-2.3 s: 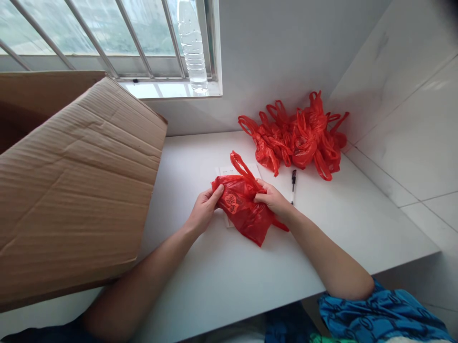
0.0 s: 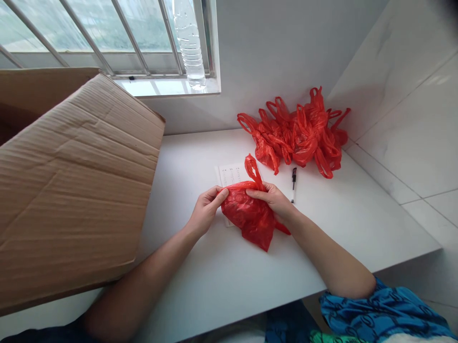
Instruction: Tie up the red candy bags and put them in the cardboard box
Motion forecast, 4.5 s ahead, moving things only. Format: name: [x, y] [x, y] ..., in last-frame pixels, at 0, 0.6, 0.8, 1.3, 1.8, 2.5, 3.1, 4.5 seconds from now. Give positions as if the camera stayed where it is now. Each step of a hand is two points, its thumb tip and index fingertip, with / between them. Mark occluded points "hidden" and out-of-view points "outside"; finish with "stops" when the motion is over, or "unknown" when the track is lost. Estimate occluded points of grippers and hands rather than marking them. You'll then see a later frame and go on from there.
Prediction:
red plastic candy bag: [250, 212] [250, 212] [250, 211] [236, 196] [239, 192] [245, 188] [243, 188] [235, 208]
left hand: [228, 191]/[229, 200] [227, 191]/[228, 201] [227, 191]/[228, 201] [211, 179]/[219, 178] [208, 180]/[214, 176] [224, 190]/[229, 189] [230, 198]/[235, 196] [245, 197]/[243, 179]
right hand: [248, 191]/[245, 190] [247, 192]/[245, 190] [247, 191]/[244, 191] [251, 192]/[247, 191] [256, 182]/[250, 182] [255, 190]/[257, 178] [255, 191]/[255, 174] [249, 204]/[242, 195]

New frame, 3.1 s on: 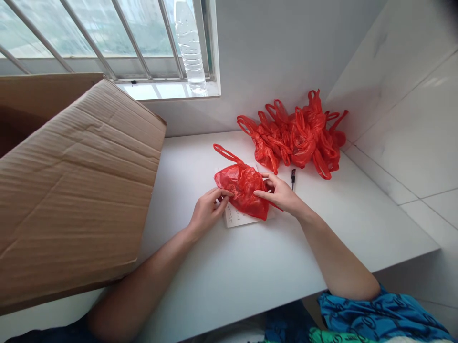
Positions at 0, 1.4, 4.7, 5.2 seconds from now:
red plastic candy bag: [243, 190] [235, 209] [51, 212] hidden
left hand: [231, 199]/[235, 197] [245, 199]/[243, 180] [57, 188]/[42, 180] unknown
right hand: [254, 193]/[255, 176] [249, 205]/[241, 196] unknown

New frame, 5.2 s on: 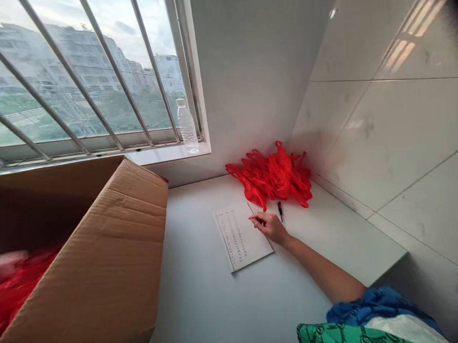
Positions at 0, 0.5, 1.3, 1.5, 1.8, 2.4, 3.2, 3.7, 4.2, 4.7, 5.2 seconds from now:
red plastic candy bag: [254, 192] [256, 191] [239, 222] [233, 221] [234, 224] [236, 224] [229, 224] [245, 212] [241, 229] stops
right hand: [252, 222]/[249, 224] [254, 188]/[253, 184] [253, 224]/[255, 216] [249, 228]/[248, 217] [254, 221]/[250, 217] [244, 237]/[239, 214] [246, 228]/[244, 223] [259, 212]/[244, 219] [255, 221]/[249, 226] [255, 222]/[254, 216] [261, 223]/[256, 220]

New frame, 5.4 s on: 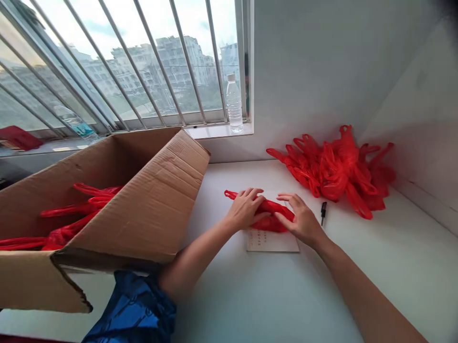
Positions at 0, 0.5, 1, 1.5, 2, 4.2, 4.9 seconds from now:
red plastic candy bag: [270, 216] [264, 212] [269, 214] [267, 240] [62, 122] hidden hidden
red plastic candy bag: [302, 171] [302, 171] [302, 171] [302, 171] [302, 171] [302, 171] [296, 156]
left hand: [270, 215]/[266, 203] [268, 213]/[267, 199] [267, 208]/[264, 199] [259, 226]/[252, 227] [14, 82]/[10, 93] [233, 269]/[243, 277] [257, 264]/[261, 270]
right hand: [278, 213]/[275, 200] [266, 219]/[267, 199] [295, 196]/[289, 187] [312, 189]/[292, 194] [268, 221]/[265, 226] [266, 208]/[265, 209] [291, 165]/[292, 164]

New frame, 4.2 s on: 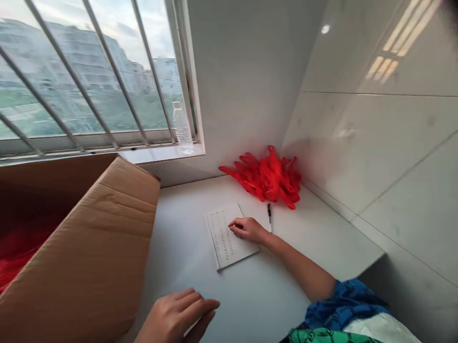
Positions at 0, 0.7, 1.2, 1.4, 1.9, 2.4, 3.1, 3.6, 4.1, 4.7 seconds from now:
red plastic candy bag: [249, 183] [247, 176] [227, 218] [226, 219] [226, 217] [234, 227] [229, 226] [222, 224] [227, 223] [233, 234]
left hand: [213, 301]/[224, 303] [233, 285]/[237, 289] [201, 227]/[200, 221] [209, 223]/[208, 221] [211, 220]/[209, 217] [220, 223]/[222, 224] [217, 225]/[216, 220] [212, 220]/[208, 215] [217, 226]/[212, 214] [222, 226]/[221, 218]
right hand: [231, 226]/[230, 228] [245, 183]/[245, 182] [243, 201]/[243, 200] [243, 209]/[243, 208] [246, 216]/[243, 216] [235, 221]/[230, 220] [242, 217]/[240, 213] [241, 218]/[241, 215] [244, 220]/[243, 217] [240, 219]/[240, 221]

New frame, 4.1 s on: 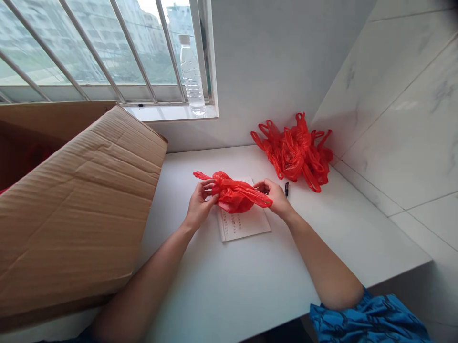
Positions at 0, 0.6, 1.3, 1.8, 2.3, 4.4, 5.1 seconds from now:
red plastic candy bag: [233, 194] [238, 207] [238, 211] [239, 211] [236, 207] [239, 208] [244, 206]
black and white wrapped candy: hidden hidden hidden hidden hidden [236, 206] [243, 189]
left hand: [222, 196]/[217, 184] [227, 197]/[226, 188] [230, 200]/[233, 203] [229, 197]/[230, 203] [216, 189]/[217, 190] [224, 222]/[223, 196] [236, 200]/[234, 188]
right hand: [253, 194]/[252, 191] [248, 192]/[248, 194] [249, 198]/[246, 201] [254, 197]/[256, 200] [262, 191]/[264, 195] [252, 209]/[239, 195] [256, 190]/[248, 179]

